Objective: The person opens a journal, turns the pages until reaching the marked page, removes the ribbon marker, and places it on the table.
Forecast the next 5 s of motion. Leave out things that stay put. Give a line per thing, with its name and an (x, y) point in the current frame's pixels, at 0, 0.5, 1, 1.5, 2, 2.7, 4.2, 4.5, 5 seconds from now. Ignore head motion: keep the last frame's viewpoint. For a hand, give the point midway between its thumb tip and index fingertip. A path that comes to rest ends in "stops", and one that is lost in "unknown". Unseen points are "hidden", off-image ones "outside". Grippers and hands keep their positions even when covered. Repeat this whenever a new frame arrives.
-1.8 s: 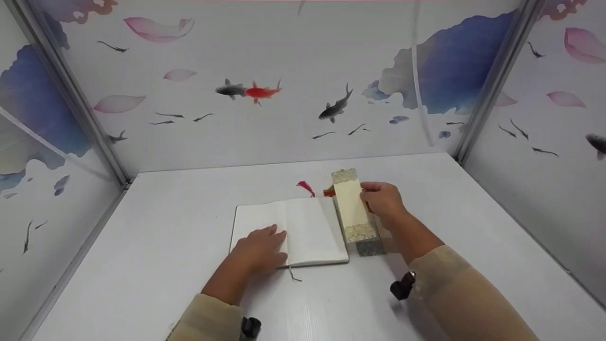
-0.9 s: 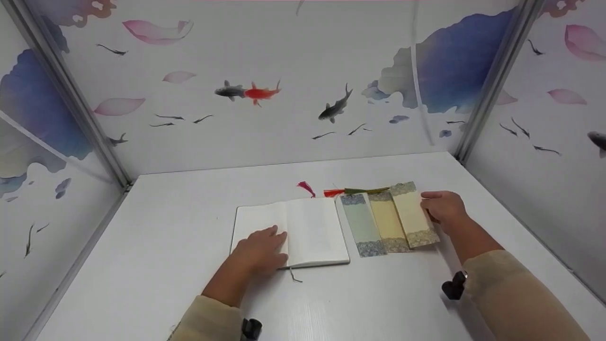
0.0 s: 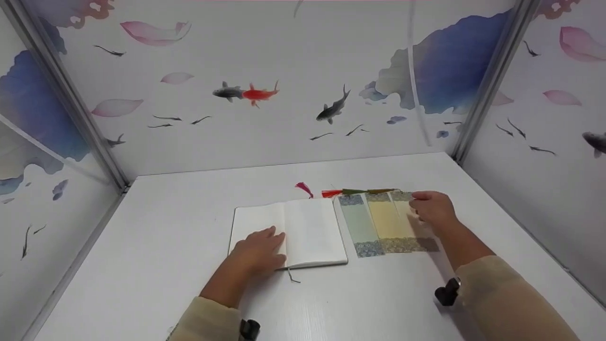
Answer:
right hand: (414, 199) (377, 198) (344, 205) (323, 234) (327, 248) (330, 257) (322, 223) stops

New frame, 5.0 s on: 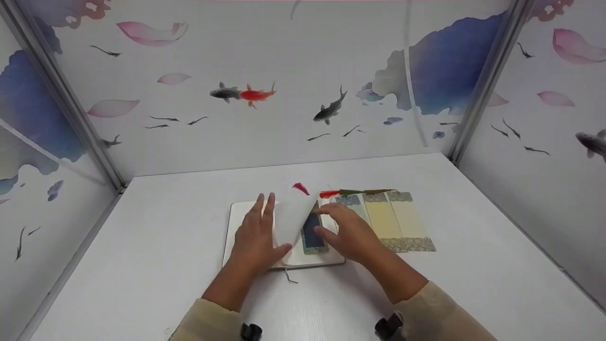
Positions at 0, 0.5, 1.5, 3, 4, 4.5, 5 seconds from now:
navy and green bookmark with pink tassel: (312, 229) (312, 229) (311, 226) (324, 216) (353, 208) (396, 204) (426, 207)
left hand: (287, 220) (287, 219) (283, 233) (283, 245) stops
right hand: (319, 222) (316, 224) (306, 220) (327, 215) (368, 197) (410, 197) (442, 201)

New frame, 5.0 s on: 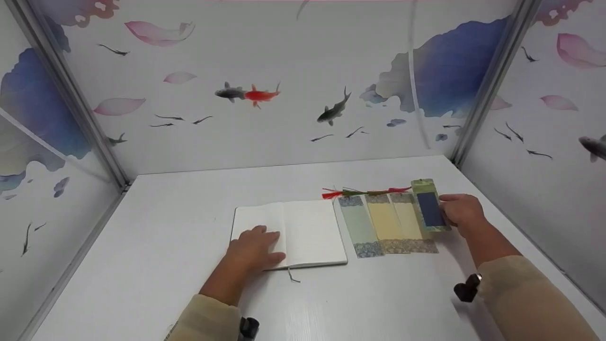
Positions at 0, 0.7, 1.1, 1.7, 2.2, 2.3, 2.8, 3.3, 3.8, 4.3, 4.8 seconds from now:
gray-green journal: (287, 235) (287, 235) (287, 235) (288, 234) (287, 235) (288, 235) (288, 235) (287, 234) (287, 231) (296, 230) (309, 232)
navy and green bookmark with pink tassel: (429, 208) (435, 219) stops
left hand: (286, 244) (285, 244) (284, 242) (279, 241) (271, 238) (269, 238) (262, 234) (257, 225) (256, 203) (270, 201) (292, 206)
right hand: (444, 203) (450, 214) (437, 205) (384, 206) (339, 227) (335, 229) (329, 253) (329, 253) (328, 253) (328, 246) (330, 224)

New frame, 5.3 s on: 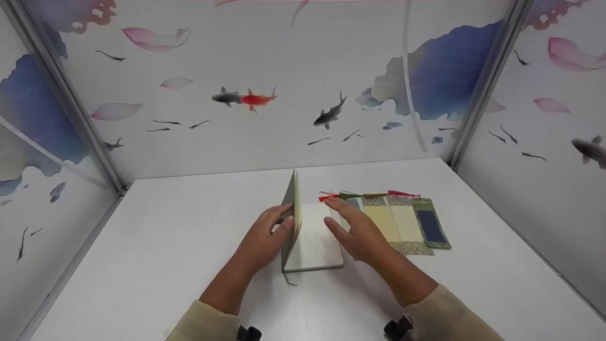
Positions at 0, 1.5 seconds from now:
left hand: (298, 211) (306, 254)
right hand: (328, 211) (324, 253)

